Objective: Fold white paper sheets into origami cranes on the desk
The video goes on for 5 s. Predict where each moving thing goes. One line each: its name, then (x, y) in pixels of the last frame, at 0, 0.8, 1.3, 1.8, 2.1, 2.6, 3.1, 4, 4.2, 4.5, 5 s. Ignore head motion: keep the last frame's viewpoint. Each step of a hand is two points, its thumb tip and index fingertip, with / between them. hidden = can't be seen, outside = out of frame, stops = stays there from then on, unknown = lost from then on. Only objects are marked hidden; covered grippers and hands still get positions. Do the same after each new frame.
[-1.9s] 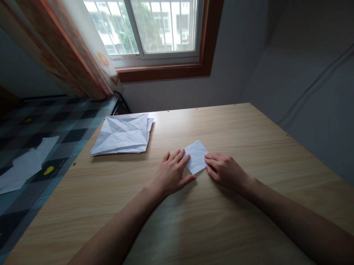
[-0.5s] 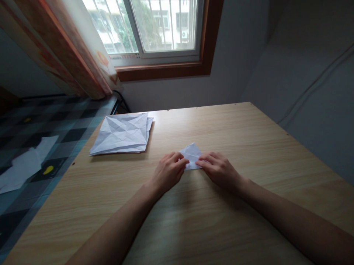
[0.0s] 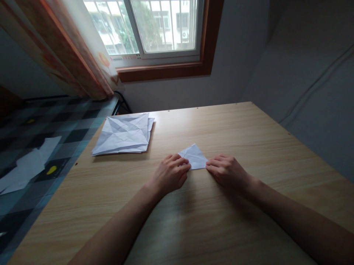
small folded white origami paper: (194, 157) (194, 161) (198, 165) (198, 166) (198, 165) (199, 163) (198, 165) (197, 168) (197, 167) (197, 164) (196, 162)
left hand: (186, 172)/(191, 170) (187, 170)/(191, 162) (191, 180)/(196, 164) (196, 184)/(198, 166) (196, 185)/(200, 163) (197, 182)/(197, 160) (197, 186)/(195, 157) (197, 190)/(193, 160) (196, 186)/(188, 169) (198, 185)/(185, 170) (188, 169)/(183, 172)
right hand: (210, 168)/(209, 174) (205, 179)/(192, 178) (209, 166)/(203, 168) (205, 162)/(201, 158) (204, 164)/(205, 166) (202, 184)/(196, 185) (211, 167)/(203, 162) (206, 183)/(207, 172) (208, 176)/(209, 170) (211, 163)/(211, 167) (205, 170)/(207, 174)

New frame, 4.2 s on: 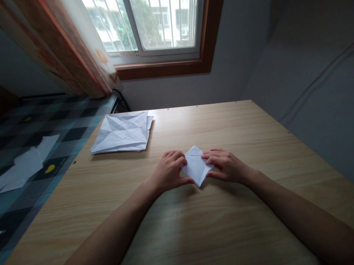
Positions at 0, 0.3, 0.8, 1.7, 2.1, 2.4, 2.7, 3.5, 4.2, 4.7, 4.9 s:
small folded white origami paper: (196, 166) (196, 163) (195, 161) (195, 157) (196, 157) (197, 160) (197, 159) (195, 158) (200, 153) (202, 153) (204, 152)
left hand: (195, 184)/(187, 167) (197, 183)/(185, 168) (187, 167)/(182, 171) (186, 169)/(198, 168) (185, 174)/(190, 167) (190, 173)/(190, 170) (191, 169)/(192, 163) (183, 160)/(186, 144) (198, 176)/(198, 168) (195, 173)/(197, 169) (192, 172)/(199, 170)
right hand: (207, 175)/(208, 168) (210, 161)/(210, 165) (204, 169)/(206, 173) (196, 176)/(192, 167) (202, 171)/(199, 168) (203, 180)/(207, 178) (204, 179)/(207, 178) (207, 173)/(200, 177) (204, 172)/(195, 164) (212, 164)/(207, 168) (213, 162)/(209, 167)

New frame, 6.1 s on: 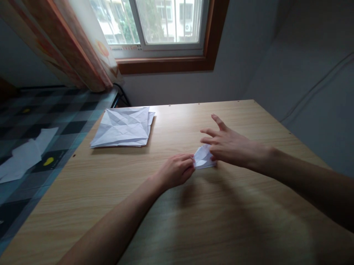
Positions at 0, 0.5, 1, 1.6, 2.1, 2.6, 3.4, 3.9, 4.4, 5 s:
small folded white origami paper: (204, 156) (204, 155) (200, 157) (197, 162) (197, 162) (199, 165) (198, 166) stops
left hand: (194, 168)/(194, 172) (195, 170)/(199, 169) (197, 172)/(198, 160) (196, 175)/(199, 158) (201, 185)/(197, 155) (202, 189)/(200, 159) (191, 166)/(193, 162) (185, 157)/(186, 149) (189, 162)/(190, 160) (187, 160)/(185, 149)
right hand: (211, 152)/(213, 153) (210, 150)/(202, 149) (206, 149)/(205, 153) (200, 171)/(195, 157) (200, 172)/(200, 150) (199, 167)/(196, 146) (208, 167)/(202, 159) (205, 159)/(207, 162) (209, 163)/(201, 161) (203, 161)/(204, 159)

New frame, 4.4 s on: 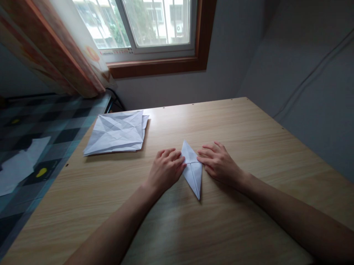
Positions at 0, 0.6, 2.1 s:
small folded white origami paper: (191, 167) (192, 167) (200, 162)
left hand: (185, 164)/(186, 162) (183, 162)/(180, 151) (184, 160)/(191, 158)
right hand: (205, 164)/(197, 162) (198, 162)/(200, 160) (212, 160)/(206, 163)

